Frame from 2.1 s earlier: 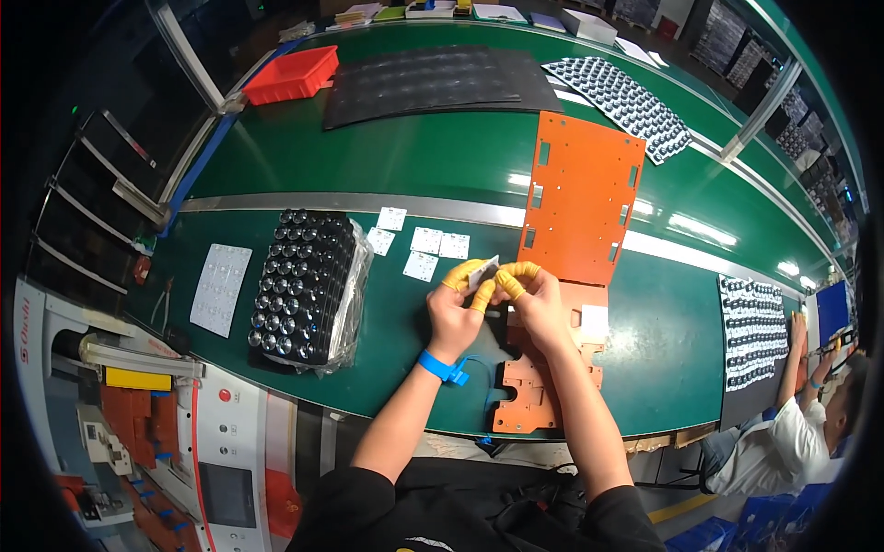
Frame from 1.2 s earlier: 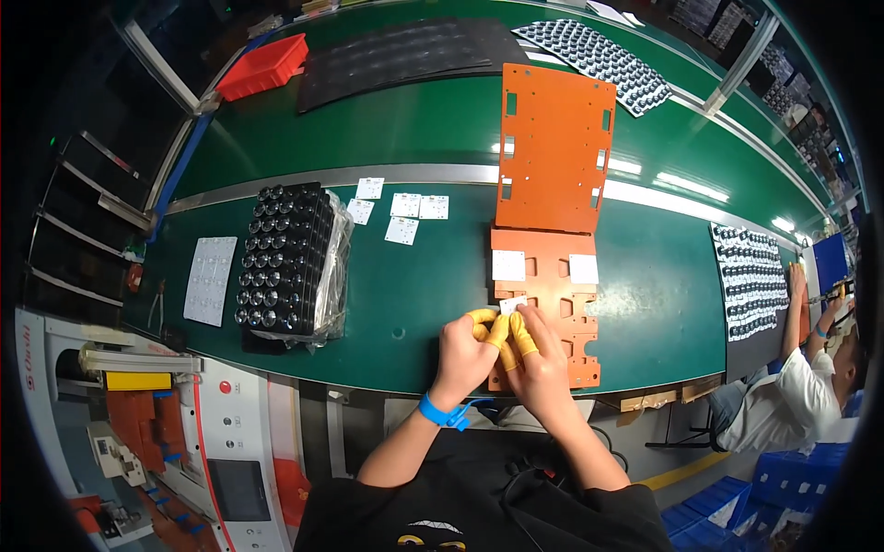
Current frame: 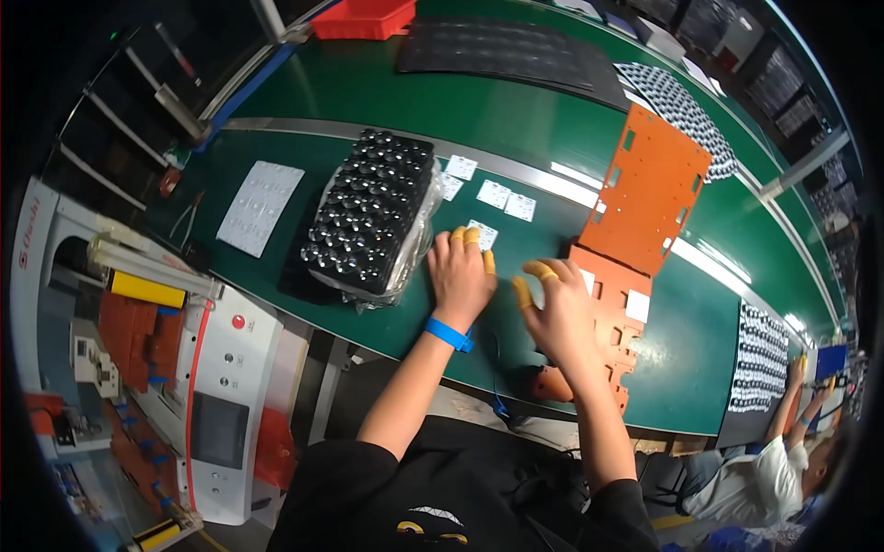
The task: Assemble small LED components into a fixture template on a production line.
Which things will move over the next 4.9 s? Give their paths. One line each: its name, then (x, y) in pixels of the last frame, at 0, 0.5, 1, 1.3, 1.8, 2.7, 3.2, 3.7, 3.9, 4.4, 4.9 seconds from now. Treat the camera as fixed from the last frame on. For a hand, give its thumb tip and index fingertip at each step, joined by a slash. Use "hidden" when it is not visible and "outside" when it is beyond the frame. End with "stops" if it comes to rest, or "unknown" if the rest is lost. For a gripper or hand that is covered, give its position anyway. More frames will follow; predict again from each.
white square LED board: (481, 235) (478, 245) (481, 234) (475, 231) (493, 235) (502, 240) (494, 237) (506, 316) (529, 358) (628, 341) (630, 341)
white square LED board: (493, 195) (493, 195) (493, 195) (493, 195) (493, 195) (493, 195) (493, 195) (493, 195) (493, 195) (493, 195) (524, 247)
small black LED lens: hidden (403, 155) (428, 170) (518, 216) (507, 254) (504, 251) (496, 250) hidden hidden hidden hidden
left hand: (486, 256)/(472, 237) (487, 255)/(473, 243) (482, 255)/(482, 229) (480, 243)/(466, 225) (488, 245)/(490, 224) (500, 263)/(497, 230) (482, 254)/(489, 231) (496, 316)/(504, 305) (521, 353)/(531, 344) (522, 279)/(525, 246) (523, 258)/(519, 242)
right hand: (526, 288)/(532, 271) (417, 168)/(405, 149) (432, 168)/(432, 155) (519, 222)/(521, 204) (508, 266)/(514, 246) (505, 260)/(517, 244) (505, 260)/(518, 244) (522, 314)/(514, 331) (541, 361)/(535, 370) (636, 347)/(634, 348) (642, 344)/(645, 343)

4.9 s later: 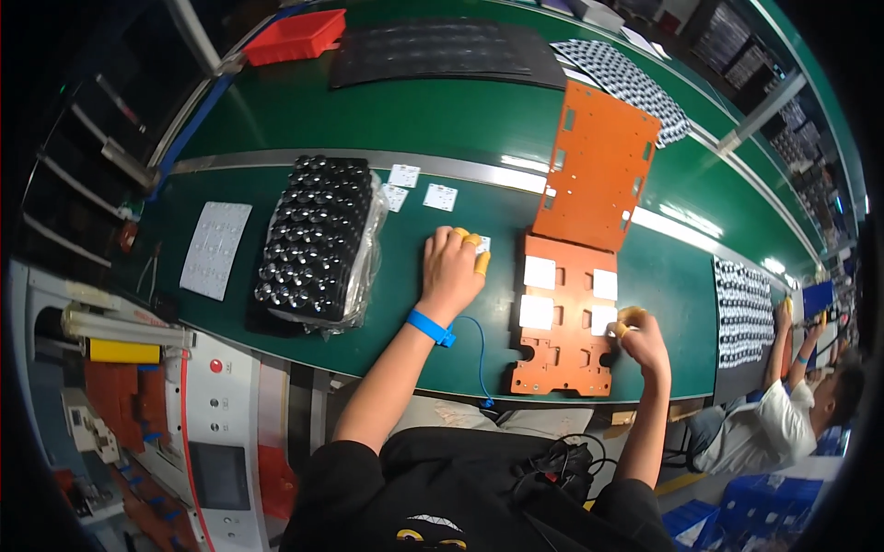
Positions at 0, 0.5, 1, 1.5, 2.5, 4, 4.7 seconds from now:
white square LED board: (479, 246) (477, 239) (474, 231) (471, 223) (479, 228) (512, 303) (595, 358)
small black LED lens: hidden hidden (338, 193) (494, 199) (485, 236) hidden hidden
left hand: (481, 256)/(473, 241) (485, 253)/(474, 237) (505, 266)/(506, 240) (468, 236)/(466, 214) (469, 241)/(468, 224) (504, 318)/(503, 299) (468, 246)/(448, 208)
right hand: (616, 321)/(619, 319) (404, 247)/(392, 219) (351, 200)/(341, 190) (493, 206)/(496, 187) (485, 250)/(493, 229) (528, 298)/(520, 308) (601, 359)/(602, 369)

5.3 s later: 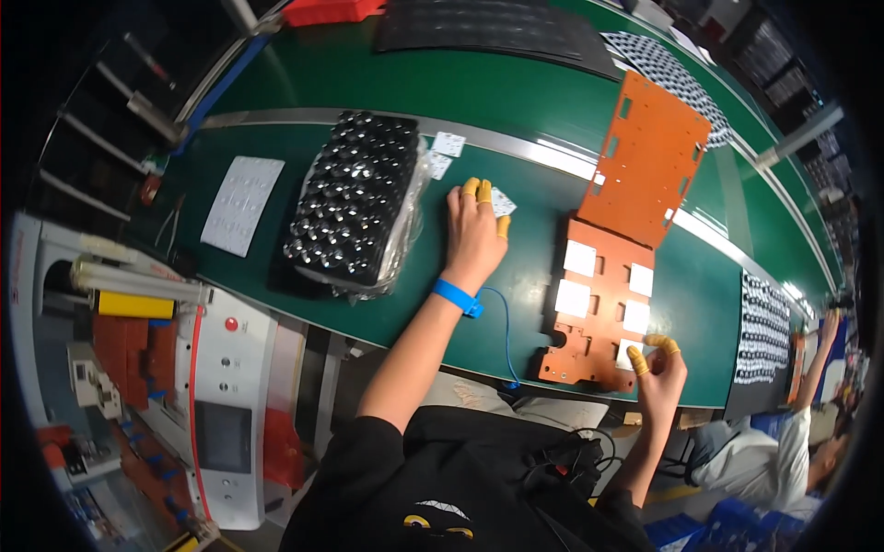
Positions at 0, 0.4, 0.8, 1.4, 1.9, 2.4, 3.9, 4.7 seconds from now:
white square LED board: (499, 203) (506, 206) (514, 210) (506, 202) (518, 201) (525, 209) (552, 418) (554, 339)
small black LED lens: (365, 175) (365, 175) (368, 175) (534, 216) (522, 221) (522, 219) hidden hidden
left hand: (501, 218)/(486, 196) (512, 223)/(502, 208) (520, 234)/(518, 200) (499, 210)/(501, 196) (505, 217)/(509, 200) (514, 222)/(517, 205) (547, 418)/(545, 400) (543, 339)/(527, 341)
right hand: (627, 349)/(641, 345) (422, 230)/(414, 201) (383, 183)/(375, 164) (534, 227)/(539, 209) (522, 233)/(531, 218) (527, 231)/(534, 215) (598, 411)/(577, 443) (654, 371)/(639, 375)

